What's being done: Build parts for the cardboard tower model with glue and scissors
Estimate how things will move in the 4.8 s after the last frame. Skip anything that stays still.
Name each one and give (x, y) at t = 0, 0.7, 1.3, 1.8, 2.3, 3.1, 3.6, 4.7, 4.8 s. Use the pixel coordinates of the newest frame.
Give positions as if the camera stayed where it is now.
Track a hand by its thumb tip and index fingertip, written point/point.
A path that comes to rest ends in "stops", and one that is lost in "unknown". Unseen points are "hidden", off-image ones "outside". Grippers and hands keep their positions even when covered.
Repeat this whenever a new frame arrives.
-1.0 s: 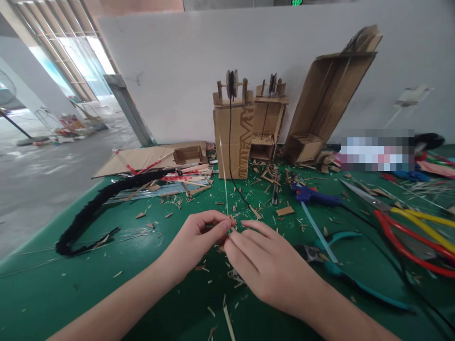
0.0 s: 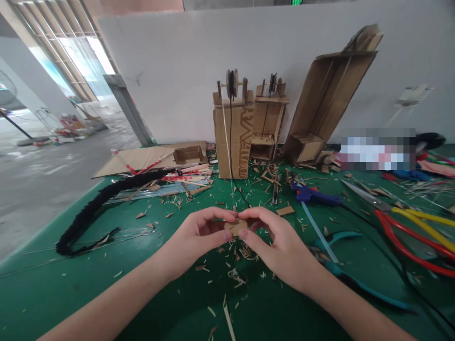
cardboard disc with wooden peg and wire rod: (235, 228) (236, 232) (235, 230) (230, 219) (231, 220) (235, 227) (235, 235) (236, 242) (232, 234)
left hand: (234, 232)/(235, 222) (233, 235)/(230, 242) (237, 233)/(230, 241) (228, 224)/(225, 226) (226, 214)/(224, 223) (232, 223)/(232, 230) (230, 229)/(232, 237) (229, 224)/(229, 232) (228, 219)/(227, 227)
right hand: (242, 229)/(238, 219) (234, 243)/(238, 233) (235, 244)/(239, 235) (241, 237)/(238, 230) (240, 234)/(234, 229) (236, 232)/(241, 219) (243, 240)/(233, 211) (245, 221)/(244, 236) (239, 232)/(238, 231)

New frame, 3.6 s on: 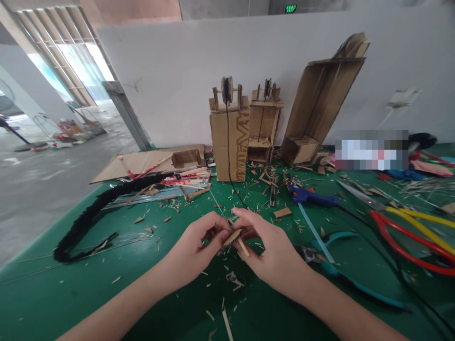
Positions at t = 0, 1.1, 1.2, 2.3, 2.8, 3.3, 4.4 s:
cardboard disc with wooden peg and wire rod: (232, 238) (234, 245) (229, 237) (231, 238) (232, 236) (232, 233) (229, 229)
left hand: (227, 232)/(229, 240) (226, 227)/(227, 235) (225, 222)/(224, 230) (221, 230)/(216, 223) (220, 227)/(213, 223) (222, 236)/(223, 237) (213, 233)/(221, 235)
right hand: (240, 243)/(230, 214) (242, 224)/(241, 239) (236, 235)/(235, 233) (242, 243)/(226, 238) (239, 241)/(228, 234) (238, 238)/(226, 229) (242, 234)/(224, 233)

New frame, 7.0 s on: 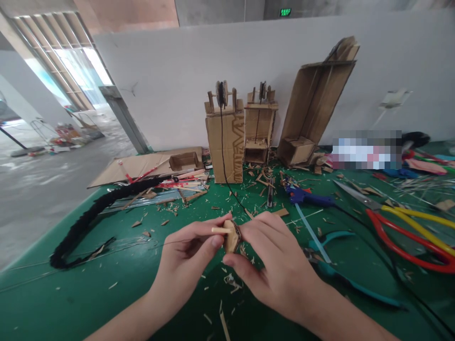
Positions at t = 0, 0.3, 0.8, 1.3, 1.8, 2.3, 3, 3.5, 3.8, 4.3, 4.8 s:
cardboard disc with wooden peg and wire rod: (230, 237) (231, 239) (236, 249) (229, 249) (225, 261) (232, 234) (229, 251) (224, 255) (220, 262) (220, 261) (226, 258)
left hand: (220, 238)/(227, 235) (222, 237)/(229, 236) (227, 245)/(226, 240) (223, 242)/(219, 233) (222, 249)/(217, 244) (219, 232)/(222, 232) (218, 251)/(224, 248) (215, 257)/(218, 258) (216, 265)/(221, 244) (221, 263)/(227, 246) (225, 258)/(229, 245)
right hand: (227, 258)/(234, 246) (228, 260)/(235, 247) (240, 262)/(241, 250) (243, 248)/(237, 254) (245, 253)/(236, 254) (237, 247)/(230, 232) (240, 252)/(227, 251) (240, 263)/(227, 258) (238, 274)/(224, 265) (232, 259)/(221, 256) (240, 252)/(226, 247)

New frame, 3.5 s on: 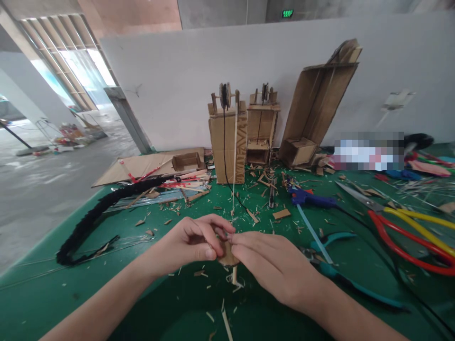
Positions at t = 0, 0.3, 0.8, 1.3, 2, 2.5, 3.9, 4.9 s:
cardboard disc with wooden peg and wire rod: (227, 254) (223, 260) (224, 260) (229, 257) (228, 236) (226, 232) (230, 229) (232, 233)
left hand: (219, 255)/(222, 257) (220, 263)/(224, 243) (224, 261)/(230, 245) (229, 257)/(232, 244) (231, 235)/(224, 231) (231, 229)/(223, 231) (225, 237)/(231, 227) (232, 248)/(232, 215)
right hand: (244, 261)/(230, 256) (241, 272)/(227, 263) (236, 257)/(224, 255) (243, 251)/(229, 246) (239, 250)/(229, 230) (250, 246)/(236, 248) (238, 236)/(230, 239) (236, 231)/(238, 240)

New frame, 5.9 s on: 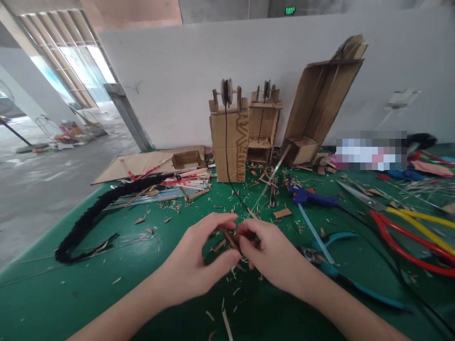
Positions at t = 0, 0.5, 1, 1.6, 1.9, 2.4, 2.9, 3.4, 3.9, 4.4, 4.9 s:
cardboard disc with wooden peg and wire rod: (231, 240) (227, 247) (222, 235) (221, 240) (227, 235) (225, 233) (229, 230) (223, 227) (220, 227) (222, 229) (223, 232)
left hand: (234, 249)/(242, 221) (227, 229)/(229, 233) (221, 217)/(220, 221) (221, 218)/(221, 212) (228, 245)/(240, 215) (221, 242)/(236, 233) (232, 238)/(240, 232) (224, 231)/(229, 228) (220, 230)/(225, 227) (224, 235)/(233, 230) (224, 234)/(233, 231)
right hand: (241, 239)/(240, 248) (237, 240)/(231, 251) (234, 241)/(225, 241) (235, 241)/(227, 244) (239, 234)/(233, 238) (235, 234)/(236, 239) (240, 230)/(243, 233) (243, 236)/(236, 233) (245, 242)/(232, 246) (245, 251)/(229, 247) (245, 250)/(231, 257)

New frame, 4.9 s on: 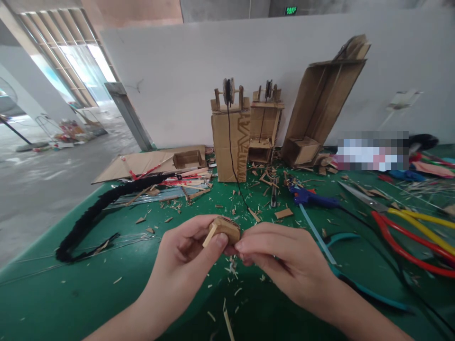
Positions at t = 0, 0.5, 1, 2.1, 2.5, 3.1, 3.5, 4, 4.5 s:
cardboard disc with wooden peg and wire rod: (225, 232) (227, 236) (226, 236) (234, 246) (236, 247) (226, 236) (231, 241) (233, 245) (237, 259)
left hand: (226, 234)/(235, 231) (229, 239)/(236, 234) (227, 240)/(233, 233) (225, 256)/(237, 241) (222, 254)/(236, 240) (223, 243)/(234, 232) (230, 245)/(243, 238) (229, 251)/(243, 237) (227, 266)/(246, 248)
right hand: (247, 251)/(233, 257) (239, 256)/(242, 262) (241, 258)/(240, 264) (243, 258)/(258, 274) (242, 253)/(251, 270) (242, 249)/(247, 252) (246, 262)/(254, 247) (245, 262)/(248, 257) (244, 288)/(245, 269)

